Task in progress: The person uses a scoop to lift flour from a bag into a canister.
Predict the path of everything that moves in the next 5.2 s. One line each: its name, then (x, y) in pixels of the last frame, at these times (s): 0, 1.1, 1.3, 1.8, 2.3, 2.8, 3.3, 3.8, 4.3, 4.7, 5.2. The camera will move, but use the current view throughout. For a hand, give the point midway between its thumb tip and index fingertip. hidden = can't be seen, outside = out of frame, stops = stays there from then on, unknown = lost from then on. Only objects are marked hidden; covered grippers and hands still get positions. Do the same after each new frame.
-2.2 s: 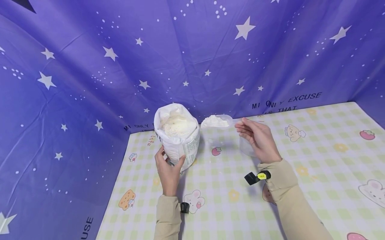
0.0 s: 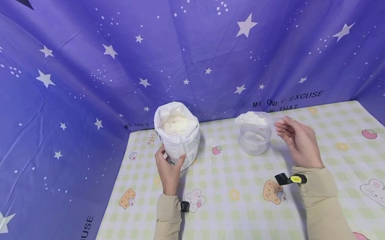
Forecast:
translucent plastic scoop: (259, 119) (270, 124) (271, 124) (273, 126) (272, 126) (271, 127) (270, 126) (266, 127) (270, 125) (270, 124) (266, 118)
right hand: (288, 119) (299, 121) (300, 121) (300, 120) (298, 118) (294, 116) (291, 116) (288, 117) (288, 117) (289, 116) (286, 111)

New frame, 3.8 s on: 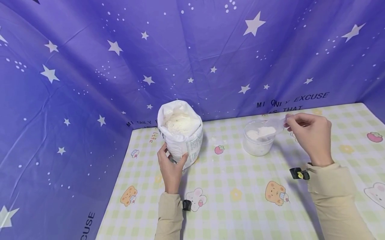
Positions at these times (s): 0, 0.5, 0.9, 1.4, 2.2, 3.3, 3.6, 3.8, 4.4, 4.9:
translucent plastic scoop: (271, 128) (275, 126) (275, 125) (271, 119) (244, 112) (214, 113) (208, 114) (203, 116) (198, 119) (193, 121)
right hand: (293, 118) (294, 118) (295, 117) (292, 112) (264, 105) (230, 106) (224, 107) (219, 109) (210, 114) (204, 117)

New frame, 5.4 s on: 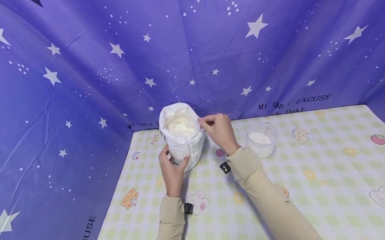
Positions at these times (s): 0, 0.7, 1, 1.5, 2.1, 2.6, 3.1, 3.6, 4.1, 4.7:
translucent plastic scoop: (193, 124) (188, 126) (184, 126) (187, 126) (187, 127) (187, 128) (189, 128) (189, 128) (189, 127) (188, 124)
right hand: (203, 122) (196, 124) (194, 125) (197, 124) (197, 123) (197, 125) (202, 122) (205, 122) (208, 121) (209, 120)

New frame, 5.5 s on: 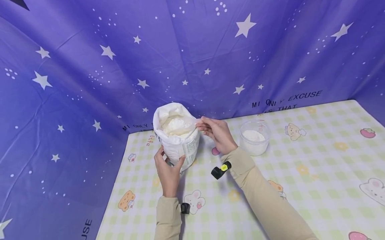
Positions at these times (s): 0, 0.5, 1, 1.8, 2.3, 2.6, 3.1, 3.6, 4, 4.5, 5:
translucent plastic scoop: (183, 124) (187, 122) (197, 120) (213, 119) (224, 118) (232, 119) (246, 120) (256, 122) (265, 122) (269, 125) (269, 126)
right hand: (205, 119) (210, 118) (222, 116) (237, 116) (251, 117) (259, 118) (274, 119) (284, 120) (293, 120) stops

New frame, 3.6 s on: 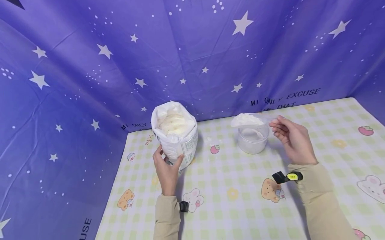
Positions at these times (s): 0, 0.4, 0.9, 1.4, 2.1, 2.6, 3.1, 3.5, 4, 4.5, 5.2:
translucent plastic scoop: (254, 120) (263, 121) (267, 123) (267, 125) (266, 127) (265, 126) (267, 124) (268, 123) (269, 122) (268, 121) (265, 117)
right hand: (282, 118) (291, 118) (293, 119) (291, 118) (286, 115) (284, 114) (285, 114) (287, 112) (289, 112) (290, 111) (289, 108)

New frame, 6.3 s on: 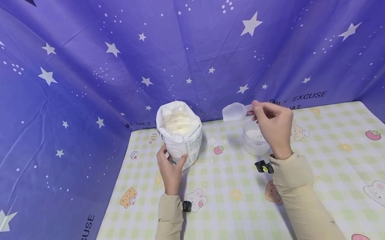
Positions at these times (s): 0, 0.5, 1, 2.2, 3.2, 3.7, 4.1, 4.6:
translucent plastic scoop: (236, 112) (220, 113) (206, 115) (192, 121) (184, 123) stops
right hand: (258, 105) (238, 106) (224, 109) (202, 120) (193, 117) (191, 117) (192, 118) (195, 120)

